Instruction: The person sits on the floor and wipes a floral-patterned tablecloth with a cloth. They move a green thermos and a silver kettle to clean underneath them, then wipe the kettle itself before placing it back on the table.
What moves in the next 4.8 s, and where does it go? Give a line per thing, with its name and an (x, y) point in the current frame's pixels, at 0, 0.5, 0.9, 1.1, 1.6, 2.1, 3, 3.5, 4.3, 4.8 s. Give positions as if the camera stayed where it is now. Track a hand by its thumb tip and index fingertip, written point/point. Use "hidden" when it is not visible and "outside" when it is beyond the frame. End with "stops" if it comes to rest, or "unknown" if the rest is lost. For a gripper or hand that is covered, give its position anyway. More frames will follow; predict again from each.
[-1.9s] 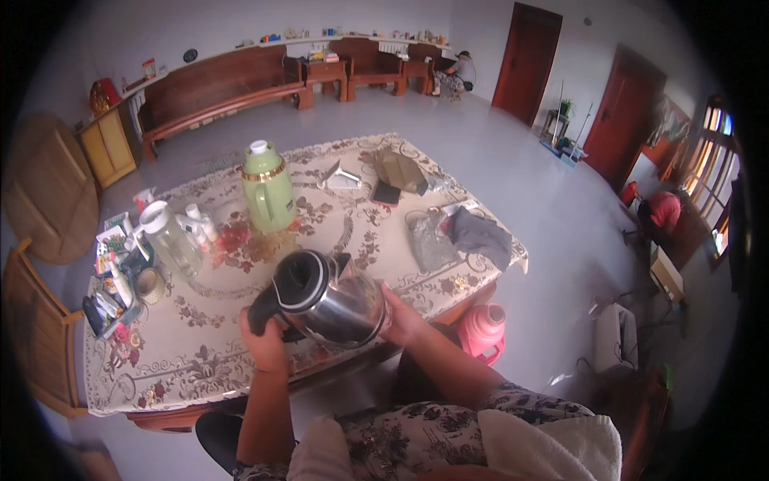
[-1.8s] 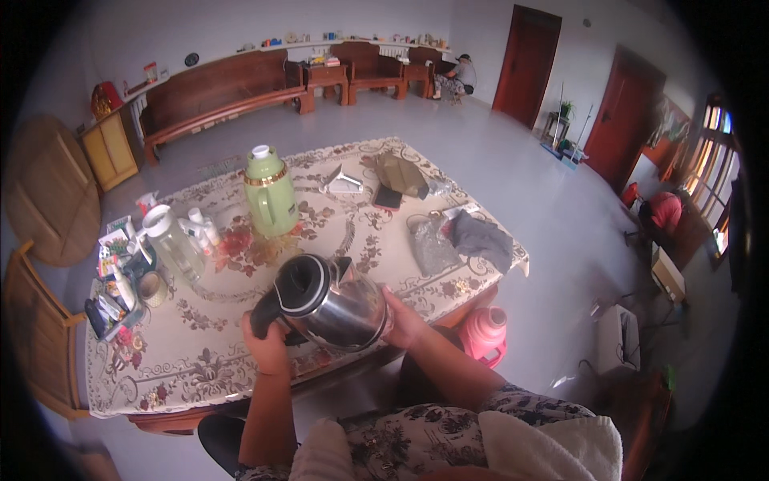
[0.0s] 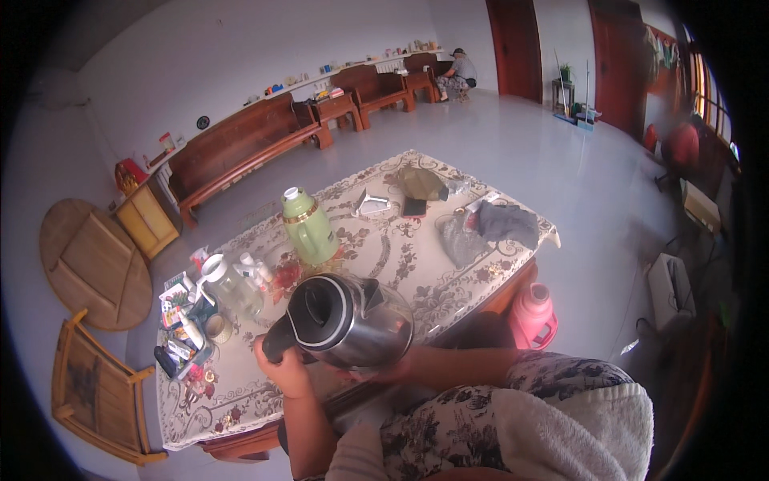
silver electric kettle: (346, 322) (303, 333) (300, 352) (328, 360) (361, 381) (341, 354) (365, 339) (340, 375) (327, 389) (364, 391)
pink and white cloth: hidden (416, 287) (395, 292) hidden hidden hidden hidden hidden hidden hidden
left hand: (287, 336)/(280, 339) (251, 353)/(235, 336) (249, 366)/(237, 352) (269, 364)/(257, 350) (293, 377)/(288, 379) (282, 374)/(277, 371) (308, 368)/(284, 363) (276, 391)/(272, 390) (262, 394)/(248, 380) (298, 397)/(289, 395)
right hand: (364, 325)/(335, 342) (412, 266)/(388, 269) (408, 265)/(387, 277) (362, 324)/(340, 343) (370, 332)/(353, 343) (384, 322)/(374, 327) (360, 332)/(343, 344) (343, 374)/(325, 393) (372, 352)/(353, 360) (370, 340)/(350, 358)

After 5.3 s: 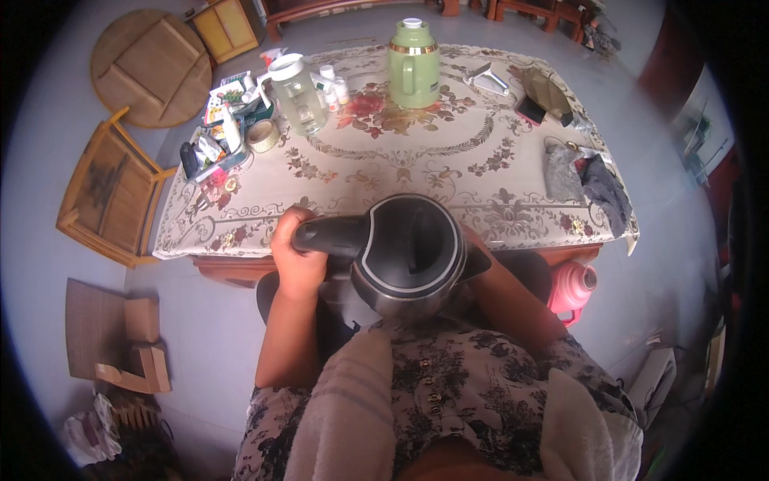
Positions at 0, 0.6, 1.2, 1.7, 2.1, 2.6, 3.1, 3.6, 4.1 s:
silver electric kettle: (405, 255) (377, 132) (423, 143) (417, 135) (410, 164) (254, 106) (205, 63) (279, 47) (305, 50)
pink and white cloth: hidden (414, 208) (403, 242) (435, 224) (380, 251) (517, 170) (432, 192) (356, 141) (390, 150)
left hand: (323, 228)/(315, 223) (288, 155)/(281, 157) (311, 148)/(302, 133) (335, 157)/(329, 157) (302, 163)/(293, 153) (193, 139)/(189, 150) (149, 113)/(176, 92) (199, 109)/(201, 117) (210, 100)/(215, 109)
right hand: (425, 222)/(405, 215) (445, 167)/(411, 172) (419, 223)/(405, 214) (433, 151)/(416, 140) (396, 236)/(383, 215) (524, 180)/(515, 157) (433, 196)/(417, 176) (342, 138)/(341, 112) (364, 140)/(365, 115)

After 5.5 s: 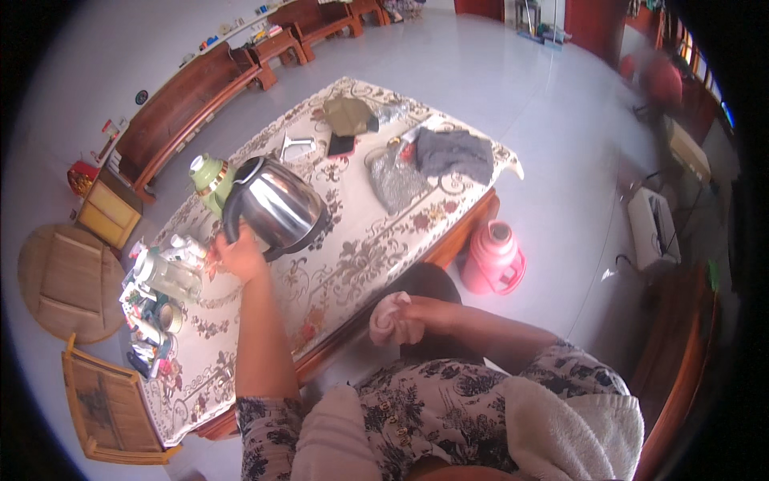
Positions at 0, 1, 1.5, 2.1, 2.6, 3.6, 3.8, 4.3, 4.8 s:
silver electric kettle: (276, 207) (291, 181) stops
pink and white cloth: (389, 317) (325, 265) (284, 246) (444, 116) (366, 108) (278, 242) (359, 236) (226, 397) (295, 403)
clear grayish plastic bag: (395, 179) (360, 230) (260, 238) (426, 147) (391, 172) stops
left hand: (242, 219)/(239, 228) (266, 380)/(237, 366) (273, 388)/(250, 371) (269, 385)/(247, 370) (273, 391)/(247, 378) (300, 384)/(292, 373) (302, 384)/(294, 373) (312, 392)/(302, 379) (281, 408)/(294, 391)
right hand: (394, 322)/(392, 330) (333, 294)/(327, 269) (295, 269)/(292, 247) (409, 133)/(415, 136) (360, 83)/(355, 95) (293, 265)/(287, 256) (362, 266)/(356, 243) (247, 407)/(234, 406) (298, 403)/(283, 386)

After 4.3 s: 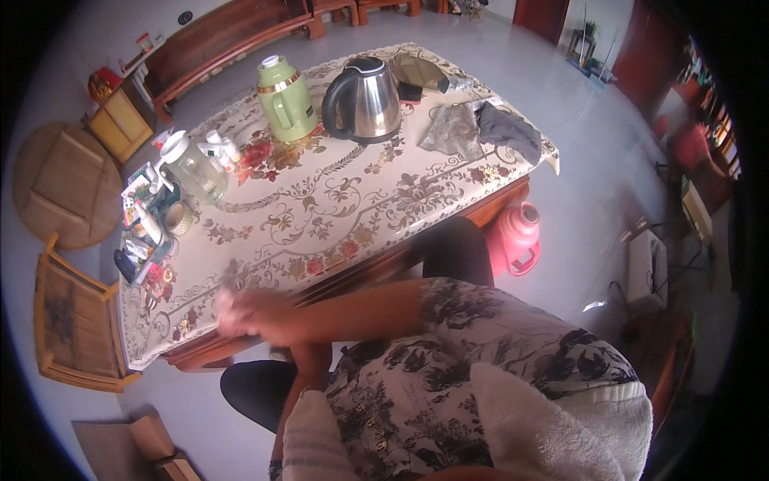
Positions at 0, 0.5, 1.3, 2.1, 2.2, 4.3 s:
pink and white cloth: (228, 310) (298, 336) (308, 323) hidden hidden (167, 298)
left hand: (321, 326)/(314, 310) (287, 336)/(304, 320) (330, 332)/(331, 328) (345, 338)/(348, 325) (345, 339)/(349, 325) (171, 298)/(159, 295)
right hand: (250, 327)/(234, 324) (299, 337)/(285, 316) (383, 169)/(394, 146) (406, 179)/(418, 158) (409, 179)/(418, 160) (434, 170)/(431, 163)

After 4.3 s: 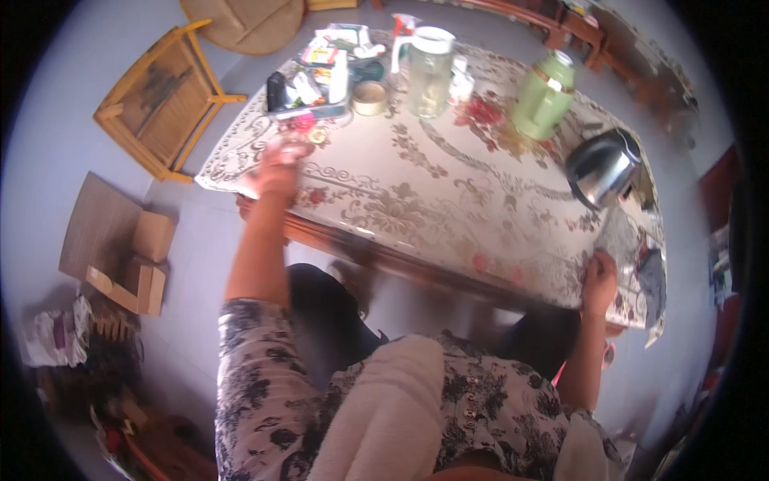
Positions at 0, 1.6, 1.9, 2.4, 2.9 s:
pink and white cloth: (286, 153) (518, 177) (548, 230) (324, 164) (226, 137)
left hand: (291, 156)/(279, 144) (519, 193)/(520, 177) (539, 255)/(552, 234) (335, 178)/(325, 153) (236, 135)/(230, 129)

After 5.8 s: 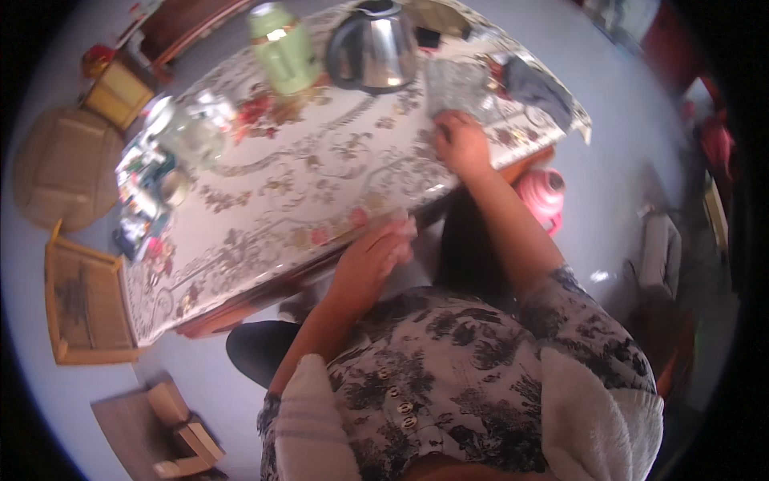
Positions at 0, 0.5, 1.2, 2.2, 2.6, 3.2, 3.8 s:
pink and white cloth: (400, 234) (207, 208) (360, 222) (237, 178) (321, 121) (461, 91) (512, 122)
left hand: (392, 245)/(398, 234) (229, 207)/(215, 195) (363, 243)/(370, 234) (312, 258)/(268, 217) (305, 256)/(268, 214) (298, 251)/(263, 213) (286, 262)/(258, 236)
right hand: (441, 132)/(441, 125) (426, 141)/(427, 123) (445, 136)/(441, 127) (226, 206)/(224, 188) (310, 142)/(300, 128) (445, 96)/(446, 80) (508, 130)/(512, 108)

